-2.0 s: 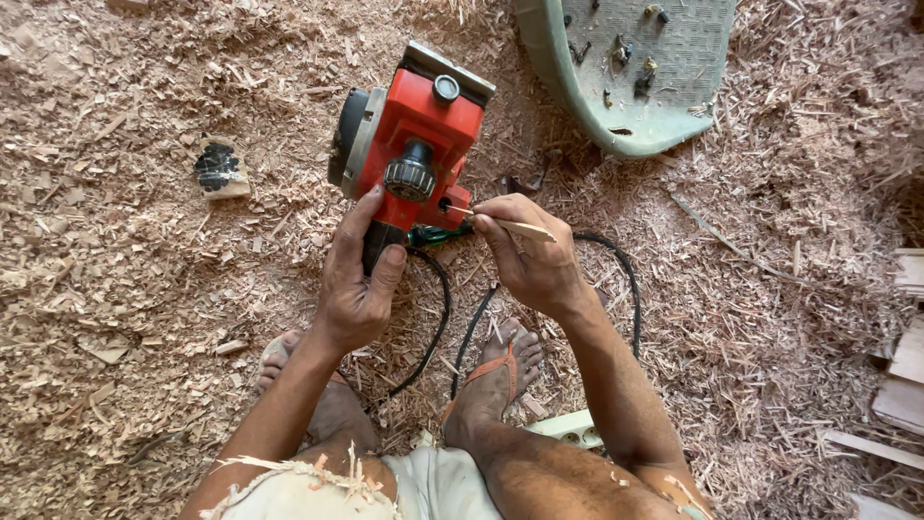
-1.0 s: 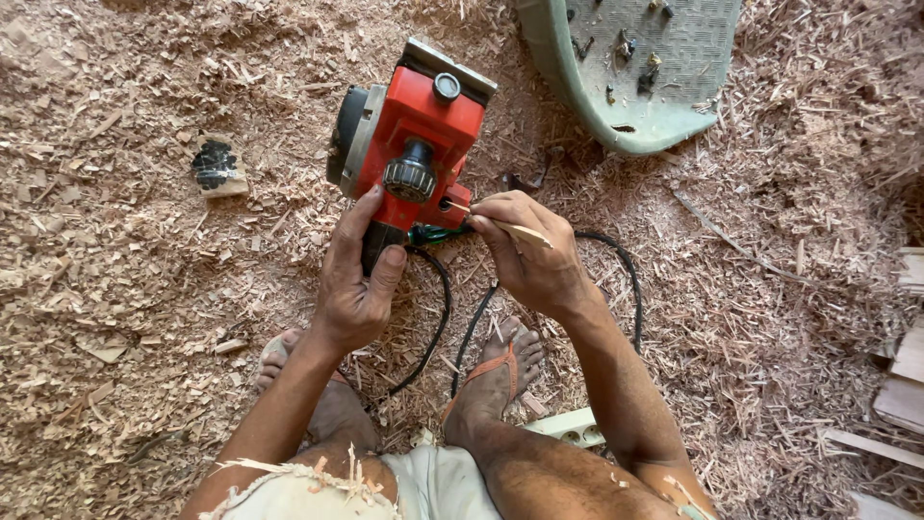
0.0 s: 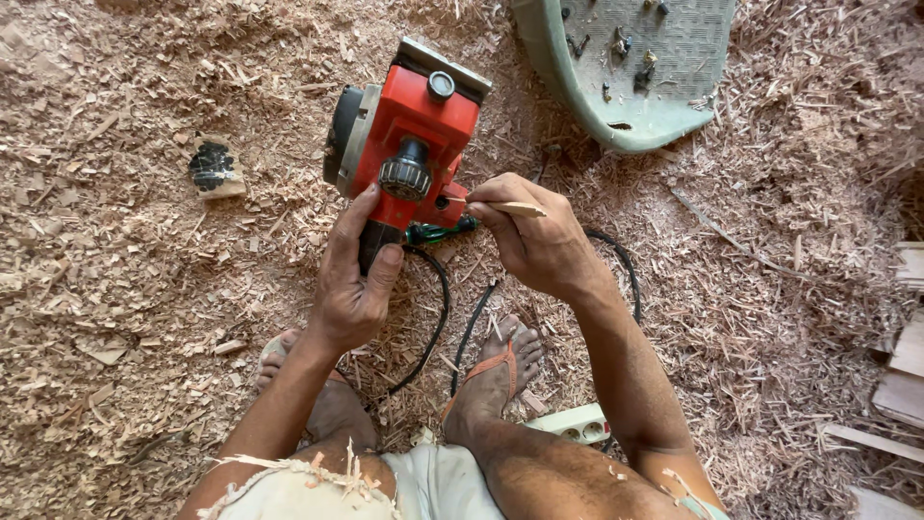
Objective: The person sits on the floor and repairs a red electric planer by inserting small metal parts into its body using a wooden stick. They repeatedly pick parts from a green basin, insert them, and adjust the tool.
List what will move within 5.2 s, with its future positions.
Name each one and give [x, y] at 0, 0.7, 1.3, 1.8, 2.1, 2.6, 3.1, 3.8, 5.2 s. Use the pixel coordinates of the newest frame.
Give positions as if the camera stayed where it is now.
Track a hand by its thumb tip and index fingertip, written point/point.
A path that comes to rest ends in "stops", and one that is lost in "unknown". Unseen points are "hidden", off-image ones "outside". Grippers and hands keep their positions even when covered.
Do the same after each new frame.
thin wooden stick: [500, 207] [488, 190] [503, 214] [498, 214] [489, 216] [485, 221] [490, 216] [503, 223] [498, 214]

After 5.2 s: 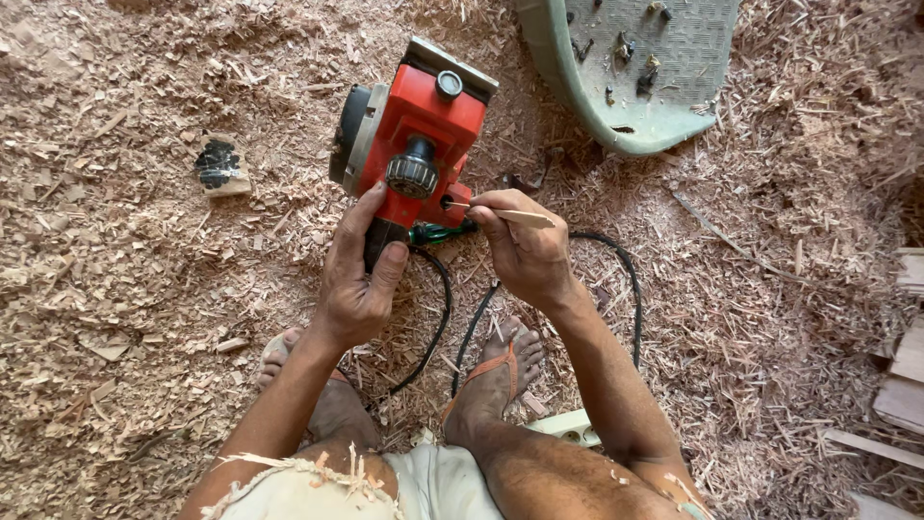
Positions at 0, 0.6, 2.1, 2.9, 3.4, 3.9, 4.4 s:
thin wooden stick: [505, 214] [454, 240] [457, 250] [496, 206] [522, 187] [511, 202] [514, 198]
left hand: [396, 251]/[380, 193] [397, 247]/[380, 190] [398, 242]/[382, 184] [394, 240]/[379, 184] [396, 244]/[381, 187] [399, 242]/[375, 189] [402, 216]/[391, 217]
right hand: [474, 213]/[473, 207] [445, 228]/[444, 214] [441, 234]/[444, 221] [470, 201]/[462, 197] [493, 187]/[487, 182] [486, 201]/[475, 197] [504, 214]/[490, 212]

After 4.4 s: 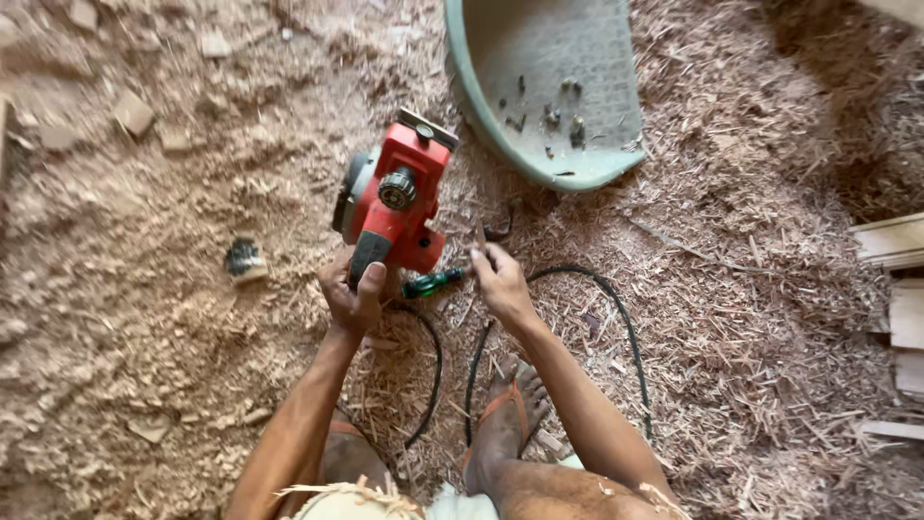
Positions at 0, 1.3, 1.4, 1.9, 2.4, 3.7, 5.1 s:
red electric planer: [394, 202] [364, 210] [355, 209] [365, 236] [375, 238] stops
thin wooden stick: [481, 238] [457, 265] [459, 265] [465, 264] [475, 265] [536, 245] [534, 308]
tiny dark metal part: hidden hidden hidden hidden [456, 290] [439, 324] [457, 330]
left hand: [379, 263]/[375, 268] [374, 219]/[341, 216] [368, 215]/[338, 215] [368, 241]/[347, 257] [447, 298]/[446, 285] [431, 334]/[436, 317] [443, 348]/[448, 333]
right hand: [474, 253]/[464, 254] [439, 294]/[432, 278] [448, 301]/[441, 291] [467, 297]/[453, 290] [471, 304]/[468, 289] [521, 268]/[505, 251] [495, 325]/[496, 306]

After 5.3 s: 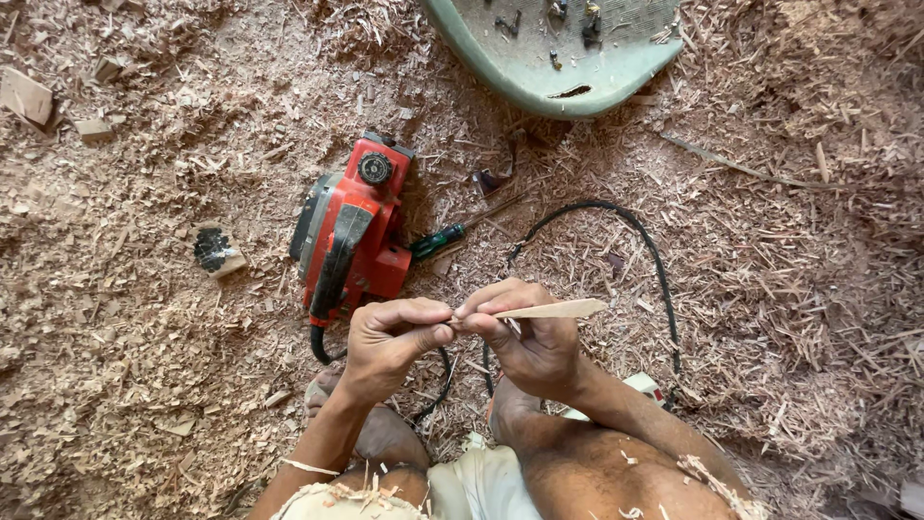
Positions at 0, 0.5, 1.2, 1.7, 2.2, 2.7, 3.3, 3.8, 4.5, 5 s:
red electric planer: [351, 231] [351, 231] [365, 227] [348, 208] [320, 187] [353, 220] [349, 217] stops
thin wooden stick: [531, 312] [528, 276] [532, 249] [548, 253] [550, 246] [541, 240] [522, 228] [510, 230] [494, 234] [487, 241]
tiny dark metal part: [452, 322] [443, 310] [463, 291] [490, 301] [473, 296] [428, 259] [411, 255] hidden hidden hidden
left hand: [445, 334]/[448, 318] [447, 326]/[441, 279] [383, 234]/[341, 202] [341, 214]/[308, 180] [353, 275]/[323, 269] [382, 298]/[347, 292] [392, 298]/[349, 291] stops
right hand: [481, 326]/[488, 312] [492, 290]/[487, 287] [527, 254]/[512, 263] [553, 264]/[537, 272] [539, 266]/[525, 267] [480, 262]/[470, 246] [438, 247]/[440, 241] [423, 247]/[429, 241] [415, 251]/[424, 245] [413, 251]/[422, 246]

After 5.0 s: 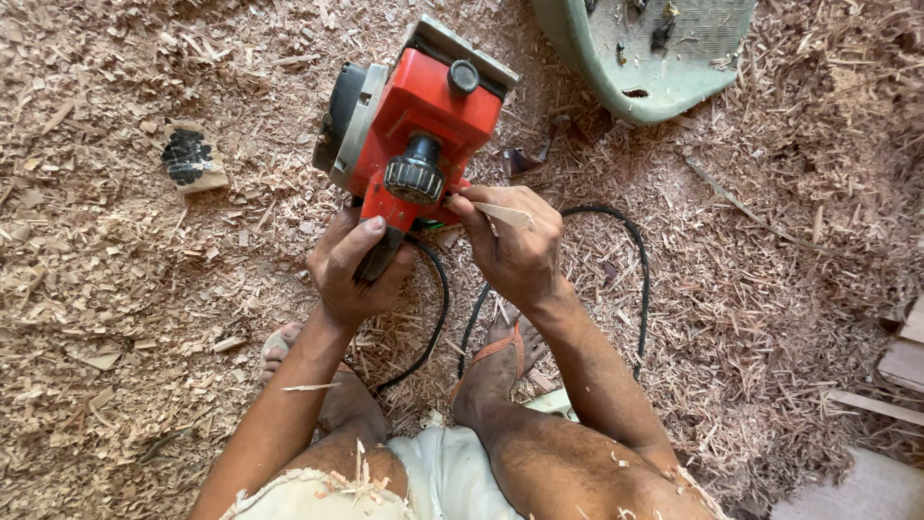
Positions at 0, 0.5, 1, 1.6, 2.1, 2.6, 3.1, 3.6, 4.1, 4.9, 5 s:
red electric planer: [410, 136] [406, 136] [408, 132] [390, 175] [359, 184] [334, 181] [375, 188] [407, 166] [411, 149] stops
thin wooden stick: [495, 212] [485, 231] [504, 204] [510, 247] [513, 271] stops
small brass and black metal part: [621, 53] [621, 53] [621, 53] [621, 53] [621, 53] [657, 51] [620, 170] [480, 210] [474, 185] stops
left hand: [411, 246]/[374, 224] [409, 244]/[375, 223] [408, 240]/[373, 219] [369, 269]/[333, 217] [371, 244]/[325, 205] [356, 249]/[295, 208] [393, 260]/[337, 207] [417, 256]/[369, 204] [417, 247]/[362, 198] stops
right hand: [455, 202]/[464, 199] [446, 220]/[453, 203] [467, 203]/[465, 195] [530, 228]/[518, 218] [710, 140]/[699, 135] [669, 52]/[670, 63] [657, 159]/[641, 167] [499, 216]/[489, 223] [477, 187]/[479, 208] [475, 182]/[475, 202] [476, 181]/[476, 201]

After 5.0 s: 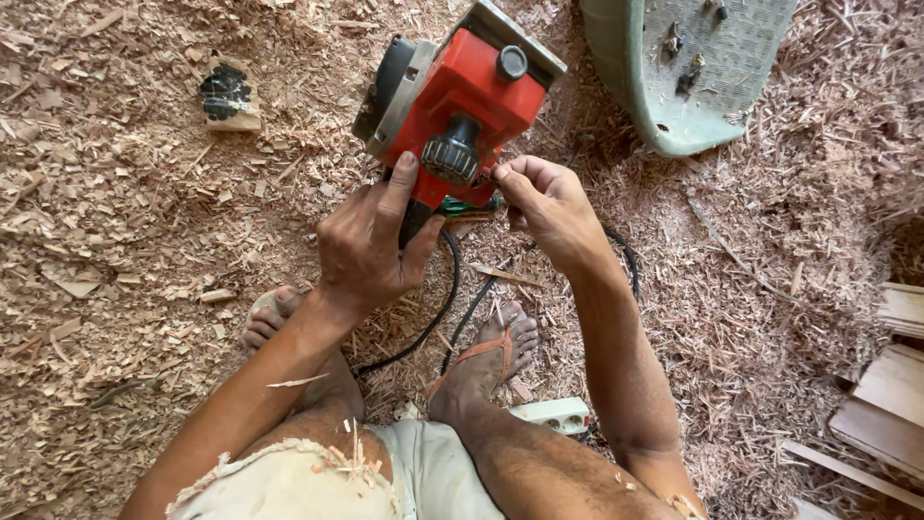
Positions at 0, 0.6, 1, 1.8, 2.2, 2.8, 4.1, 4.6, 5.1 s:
red electric planer: [453, 114] [452, 105] [450, 107] [444, 100] [412, 98] [399, 86] [314, 120] [318, 115] [325, 111]
small brass and black metal part: [489, 173] [483, 228] [457, 227] [410, 217] hidden hidden hidden hidden hidden
left hand: [440, 217]/[401, 157] [450, 233]/[461, 200] [455, 237]/[453, 212] [438, 232]/[448, 217] [418, 231]/[422, 219] [409, 231]/[409, 219] [370, 227]/[376, 214] [369, 226]/[376, 213] [370, 218]/[375, 203]
right hand: [500, 167]/[495, 187] [506, 214]/[491, 229] [486, 223]/[463, 233] [452, 237]/[440, 234] [457, 242]/[442, 254] [525, 257]/[514, 244] [707, 44]/[692, 34] [756, 34]/[743, 27] [735, 55]/[731, 49]

